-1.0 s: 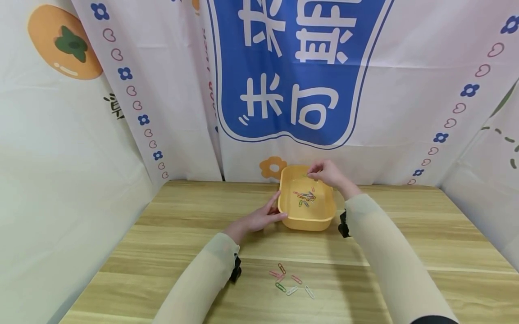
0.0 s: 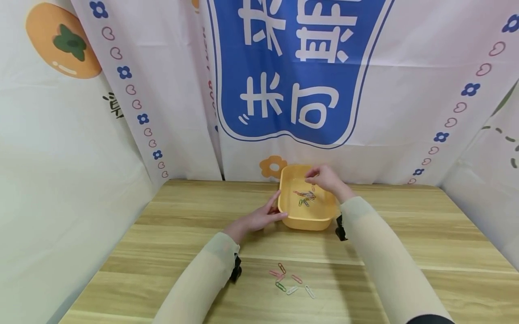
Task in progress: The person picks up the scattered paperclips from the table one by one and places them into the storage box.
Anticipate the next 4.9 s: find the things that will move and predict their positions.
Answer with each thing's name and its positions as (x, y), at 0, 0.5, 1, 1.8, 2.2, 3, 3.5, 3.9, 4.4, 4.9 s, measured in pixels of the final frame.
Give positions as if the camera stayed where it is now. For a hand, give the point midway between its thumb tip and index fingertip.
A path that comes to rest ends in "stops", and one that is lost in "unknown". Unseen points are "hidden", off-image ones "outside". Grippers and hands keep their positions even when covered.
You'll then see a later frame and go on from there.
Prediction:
white paperclip: (310, 292) (310, 292) (310, 292) (310, 292) (309, 290) (313, 287) (311, 284) (307, 285) (305, 251) (307, 210)
right hand: (299, 179) (299, 191) (302, 229) (300, 285) (301, 286) (302, 284) (304, 283) (301, 282) (300, 251) (301, 211)

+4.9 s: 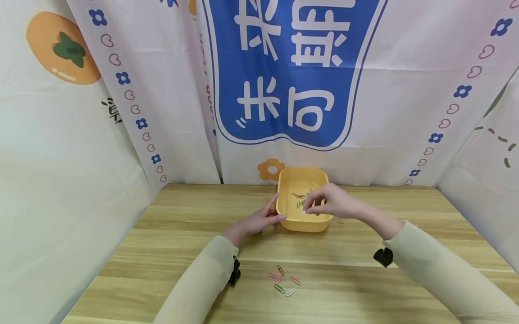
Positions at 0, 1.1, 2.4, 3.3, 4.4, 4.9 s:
white paperclip: (304, 212) (305, 176) hidden hidden hidden hidden
right hand: (298, 213) (302, 177) (299, 187) (290, 257) (287, 279) (288, 278)

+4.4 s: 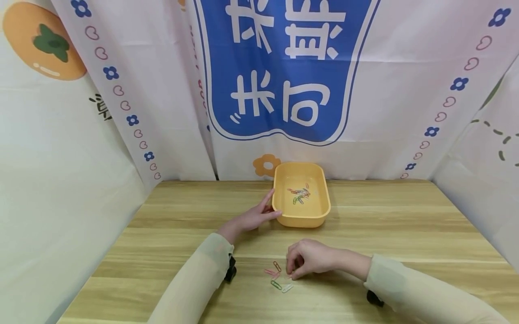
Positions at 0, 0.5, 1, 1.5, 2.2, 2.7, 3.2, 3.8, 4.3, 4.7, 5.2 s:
pink paperclip: (290, 275) (289, 278) (287, 275) (300, 255) (310, 222) (307, 191) (311, 172) (305, 178) (303, 180) hidden hidden
right hand: (283, 277) (284, 276) (284, 273) (294, 256) (304, 223) (303, 192) (306, 172) (299, 178) (297, 179) (298, 182) (292, 217)

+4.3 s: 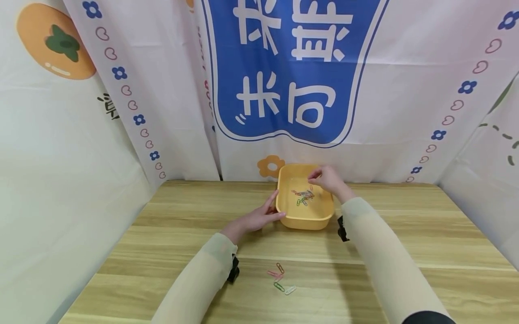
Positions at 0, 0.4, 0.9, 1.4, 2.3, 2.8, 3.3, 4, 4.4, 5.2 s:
red paperclip: (281, 267) (281, 267) (281, 267) (281, 267) (279, 267) (278, 267) (276, 265) (282, 253) (291, 233) (303, 188)
right hand: (302, 181) (302, 184) (296, 218) (276, 256) (271, 266) (272, 264) (271, 263) (276, 251) (284, 232) (297, 188)

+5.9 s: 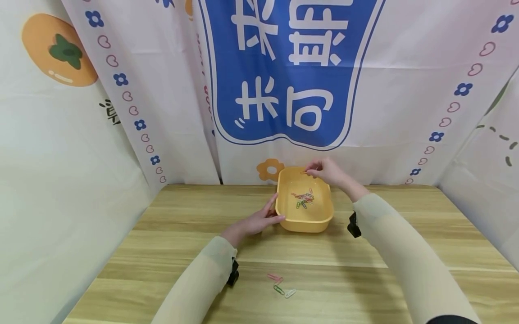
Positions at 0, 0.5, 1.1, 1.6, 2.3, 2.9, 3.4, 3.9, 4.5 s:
red paperclip: (305, 172) (306, 178) (305, 182) hidden hidden hidden hidden hidden hidden
right hand: (300, 172) (300, 178) (299, 180) (294, 193) (274, 258) (265, 274) stops

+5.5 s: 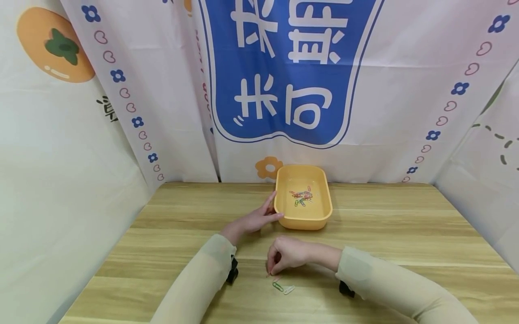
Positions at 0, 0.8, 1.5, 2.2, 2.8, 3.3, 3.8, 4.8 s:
pink paperclip: (268, 274) (285, 262) (305, 214) (305, 175) (302, 172) (302, 177) hidden hidden
right hand: (264, 273) (280, 260) (299, 214) (300, 176) (297, 172) (296, 176) (296, 178) (279, 249)

